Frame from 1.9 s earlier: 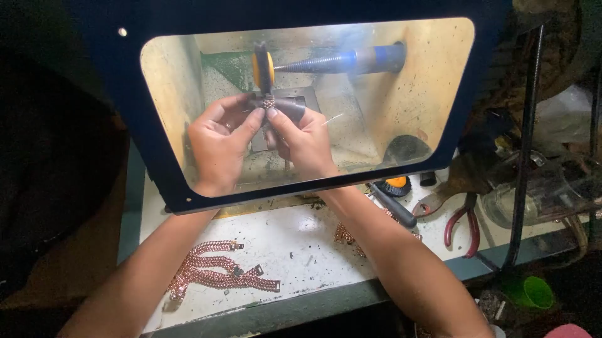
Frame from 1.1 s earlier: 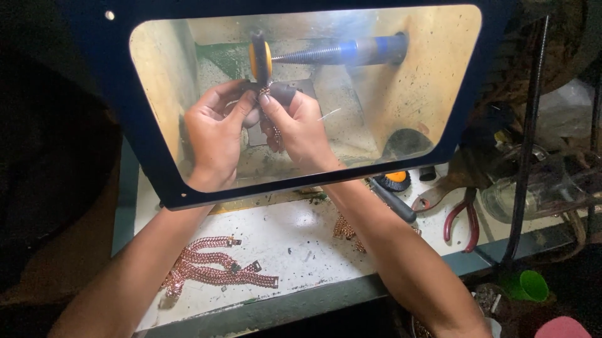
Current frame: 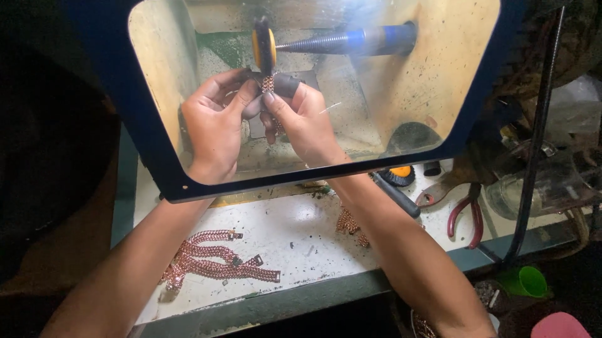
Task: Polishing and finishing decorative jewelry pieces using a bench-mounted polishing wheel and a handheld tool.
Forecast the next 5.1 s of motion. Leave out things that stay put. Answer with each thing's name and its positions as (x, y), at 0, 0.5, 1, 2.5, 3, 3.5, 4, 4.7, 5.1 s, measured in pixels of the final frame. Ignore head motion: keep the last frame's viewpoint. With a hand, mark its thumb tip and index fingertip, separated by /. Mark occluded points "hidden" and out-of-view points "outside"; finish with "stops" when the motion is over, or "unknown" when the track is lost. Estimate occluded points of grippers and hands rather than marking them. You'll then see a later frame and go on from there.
rose-gold chain bracelet: (268, 86) (266, 86) (266, 87) (267, 85) (266, 83) (272, 100) (257, 118) stops
left hand: (257, 78)/(246, 69) (254, 78)/(244, 69) (253, 79)/(243, 69) (252, 80)/(243, 71) (251, 81)/(242, 70) (276, 115)/(279, 110) (250, 102)/(250, 94) (245, 97)/(245, 94) (245, 103)/(247, 92)
right hand: (262, 91)/(254, 95) (259, 90)/(250, 96) (256, 93)/(247, 98) (261, 95)/(248, 86) (259, 92)/(246, 83) (267, 120)/(258, 117) (296, 141)/(297, 130) (268, 90)/(279, 75) (263, 90)/(273, 76)

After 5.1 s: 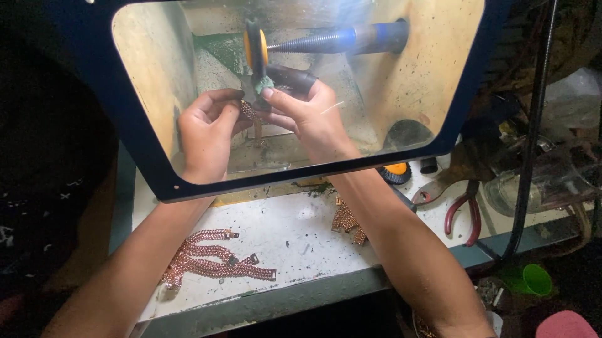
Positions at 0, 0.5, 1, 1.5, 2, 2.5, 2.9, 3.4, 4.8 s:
rose-gold chain bracelet: (250, 113) (257, 109) (262, 99) (262, 102) (264, 110) (266, 109) (261, 92) (260, 86) (260, 86)
left hand: (238, 103)/(241, 91) (249, 99)/(243, 84) (244, 80)/(238, 64) (248, 80)/(249, 70) (243, 82)/(253, 72) (242, 81)/(250, 71) stops
right hand: (254, 90)/(266, 75) (277, 112)/(280, 104) (259, 104)/(251, 105) (251, 84)/(245, 91) (249, 85)/(243, 89) (252, 88)/(243, 85) (254, 88)/(245, 89) (257, 95)/(248, 88) (255, 97)/(242, 93)

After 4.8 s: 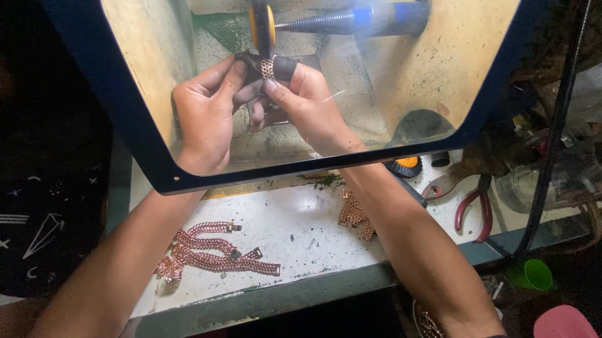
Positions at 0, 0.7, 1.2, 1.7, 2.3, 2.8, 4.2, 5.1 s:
rose-gold chain bracelet: (267, 70) (266, 71) (265, 66) (264, 63) (260, 66) (281, 137) (244, 244) (244, 244)
left hand: (244, 62)/(253, 53) (241, 62)/(252, 53) (240, 64)/(249, 55) (246, 64)/(250, 51) (233, 72)/(237, 64) (262, 112)/(258, 95) (290, 243)/(299, 228) (333, 230)/(348, 204)
right hand: (262, 82)/(247, 78) (262, 86)/(242, 65) (256, 72)/(244, 76) (254, 63)/(249, 76) (248, 74)/(246, 95) (298, 177)/(304, 187) (377, 242)/(376, 205) (409, 235)/(413, 202)

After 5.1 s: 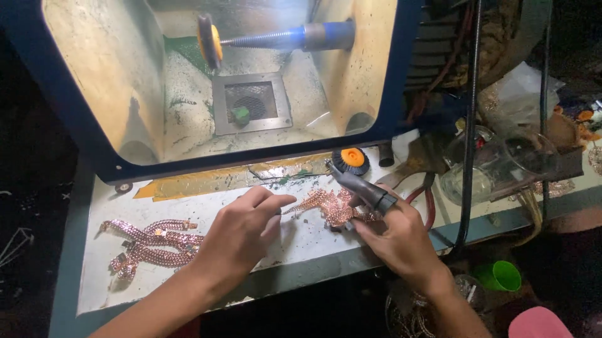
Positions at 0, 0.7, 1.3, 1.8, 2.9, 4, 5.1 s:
green polishing compound lump: (241, 115) (241, 115) (241, 115) (241, 115) (224, 77) (223, 76) (229, 104)
rose-gold chain bracelet: (310, 203) (241, 220) (240, 204) (246, 191) (249, 193) (247, 191) (242, 181)
left hand: (281, 224)/(293, 199) (192, 217)/(194, 204) (211, 166)/(221, 150) (221, 143)/(231, 130) (222, 144)/(232, 133) (222, 144)/(228, 129) (211, 130)/(219, 119)
right hand: (353, 228)/(355, 197) (284, 224)/(268, 178) (268, 231)/(260, 187) (265, 151)/(281, 148) (206, 84)/(235, 58) (210, 83)/(238, 55) (216, 113)/(228, 91)

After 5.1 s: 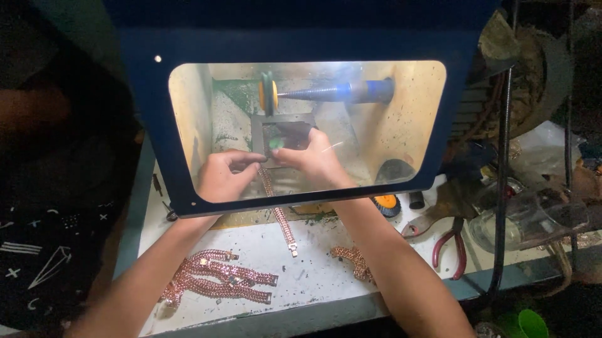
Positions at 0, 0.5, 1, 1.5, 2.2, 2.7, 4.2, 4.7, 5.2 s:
green polishing compound lump: (276, 144) hidden hidden hidden hidden hidden (273, 168) stops
rose-gold chain bracelet: (279, 214) (277, 190) (273, 163) (272, 155) (275, 149) (271, 131) (269, 123) stops
left hand: (256, 165)/(263, 155) (264, 146)/(260, 131) (266, 113)/(259, 105) (264, 117)/(260, 107) (271, 116)/(264, 106) stops
right hand: (265, 151)/(275, 131) (248, 141)/(264, 143) (265, 130)/(262, 132) (260, 122)/(259, 124) (261, 121)/(257, 124) (260, 126)/(258, 125) stops

